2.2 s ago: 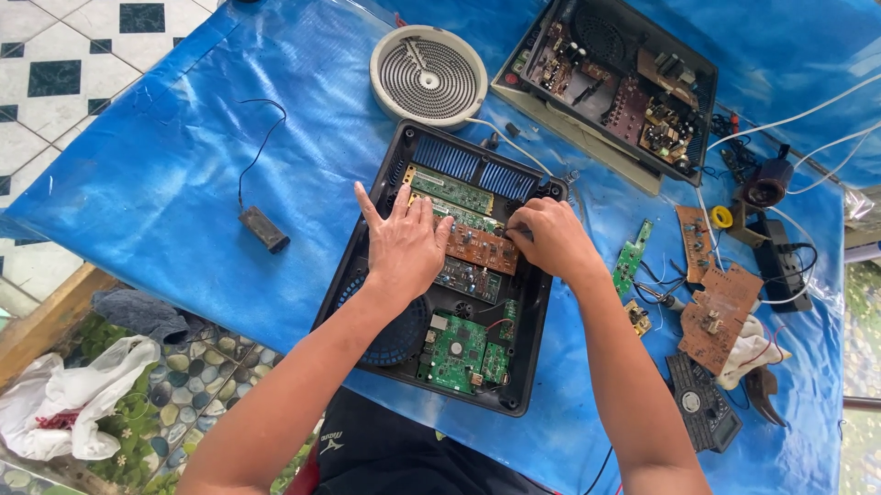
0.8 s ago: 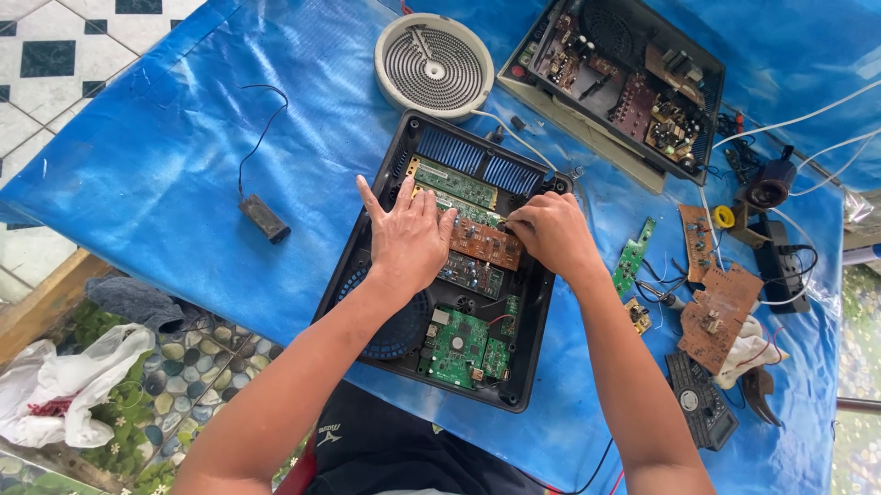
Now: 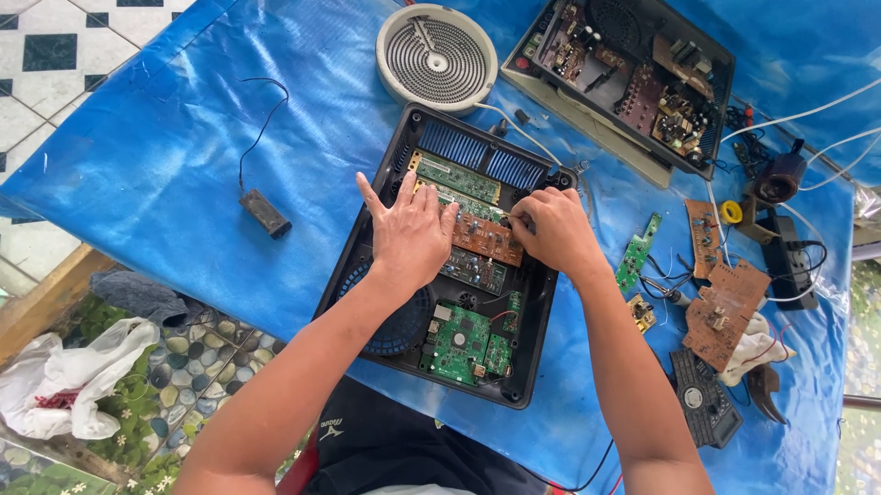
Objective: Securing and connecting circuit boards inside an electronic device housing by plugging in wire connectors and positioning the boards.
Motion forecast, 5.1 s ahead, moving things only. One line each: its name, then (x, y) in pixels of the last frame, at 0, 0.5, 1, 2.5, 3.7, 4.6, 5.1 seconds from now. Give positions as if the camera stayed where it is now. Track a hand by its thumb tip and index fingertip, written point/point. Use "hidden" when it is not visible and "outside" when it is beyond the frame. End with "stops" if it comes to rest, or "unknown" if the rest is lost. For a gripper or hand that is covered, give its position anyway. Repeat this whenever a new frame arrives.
left hand: (457, 202)/(434, 190) (456, 201)/(434, 190) (462, 197)/(447, 176) (504, 219)/(462, 207) (499, 213)/(466, 201) stops
right hand: (513, 224)/(517, 220) (524, 221)/(520, 214) (517, 220)/(513, 215) (519, 213)/(517, 205) (514, 197)/(523, 201) (508, 200)/(511, 202) (505, 201)/(510, 202)

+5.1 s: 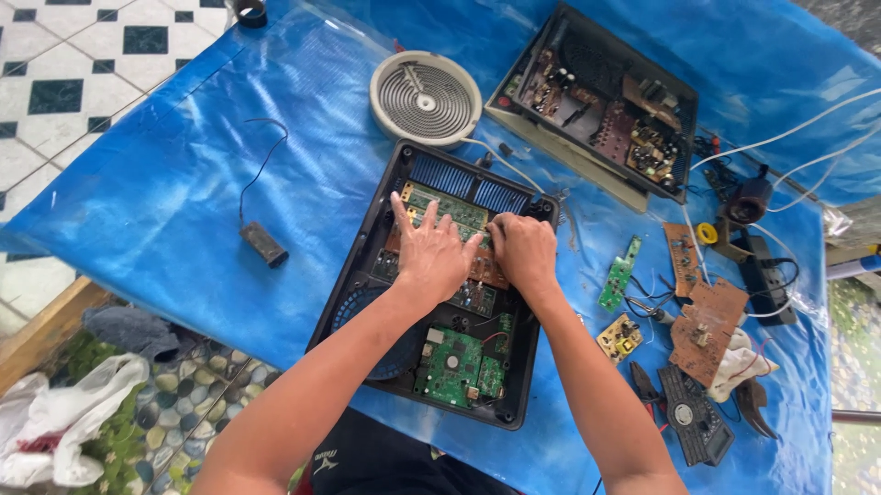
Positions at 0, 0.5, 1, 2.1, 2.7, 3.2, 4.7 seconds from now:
right hand: (491, 228)/(496, 229) (491, 227)/(490, 225) (493, 227)/(493, 222) (489, 225)/(491, 224) (477, 227)/(478, 224) stops

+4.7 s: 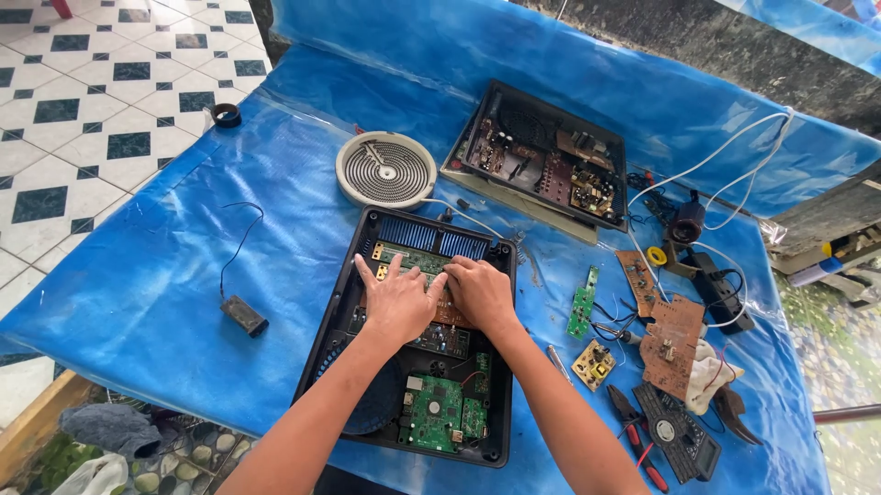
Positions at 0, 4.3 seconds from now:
right hand: (446, 275)/(448, 278) (589, 304)/(586, 286)

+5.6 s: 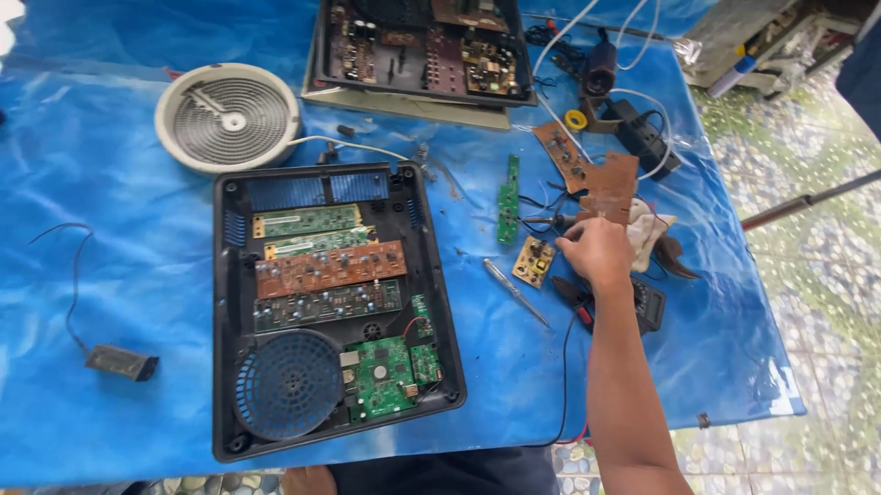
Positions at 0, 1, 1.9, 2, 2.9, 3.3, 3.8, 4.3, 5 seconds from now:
thin black wire: hidden hidden hidden hidden (585, 226) (618, 224) (584, 242) (634, 203) (765, 184)
left hand: (314, 453)/(313, 448) (298, 438)/(299, 430) (297, 441)/(300, 432) (297, 440)/(299, 432) (299, 444)/(306, 447) (300, 447)/(306, 446) (306, 455)/(308, 452) (308, 456)/(307, 450) (293, 451)/(303, 454)
right hand: (557, 239)/(566, 242) (553, 238)/(563, 242) (550, 235)/(562, 229) (550, 236)/(561, 233) (588, 228)/(588, 224) (617, 223)/(615, 221) (573, 250)/(572, 237) (643, 197)/(642, 197) (834, 156)/(814, 165)

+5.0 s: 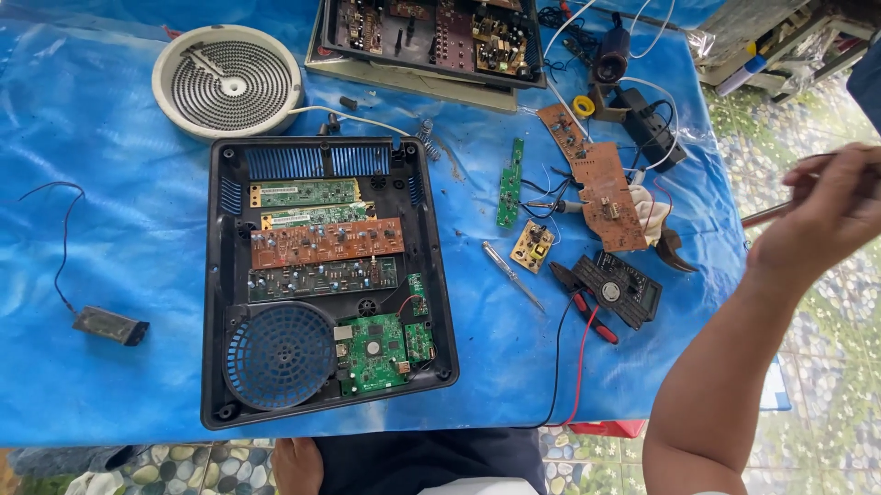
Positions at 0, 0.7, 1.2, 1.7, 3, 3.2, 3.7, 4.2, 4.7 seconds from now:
thin black wire: (778, 176) (815, 246) (712, 270) (705, 254) stops
thin white wire: (556, 227) (556, 227) (556, 227) (556, 227) (553, 217) (552, 216) (549, 214) (548, 231) (415, 405)
right hand: (849, 151)/(828, 159) outside (730, 224)/(741, 208) (581, 233)/(579, 220) (558, 222)/(564, 210) (555, 222)/(560, 213) (551, 222)/(553, 210) (546, 233)/(545, 227) (431, 402)/(422, 392)

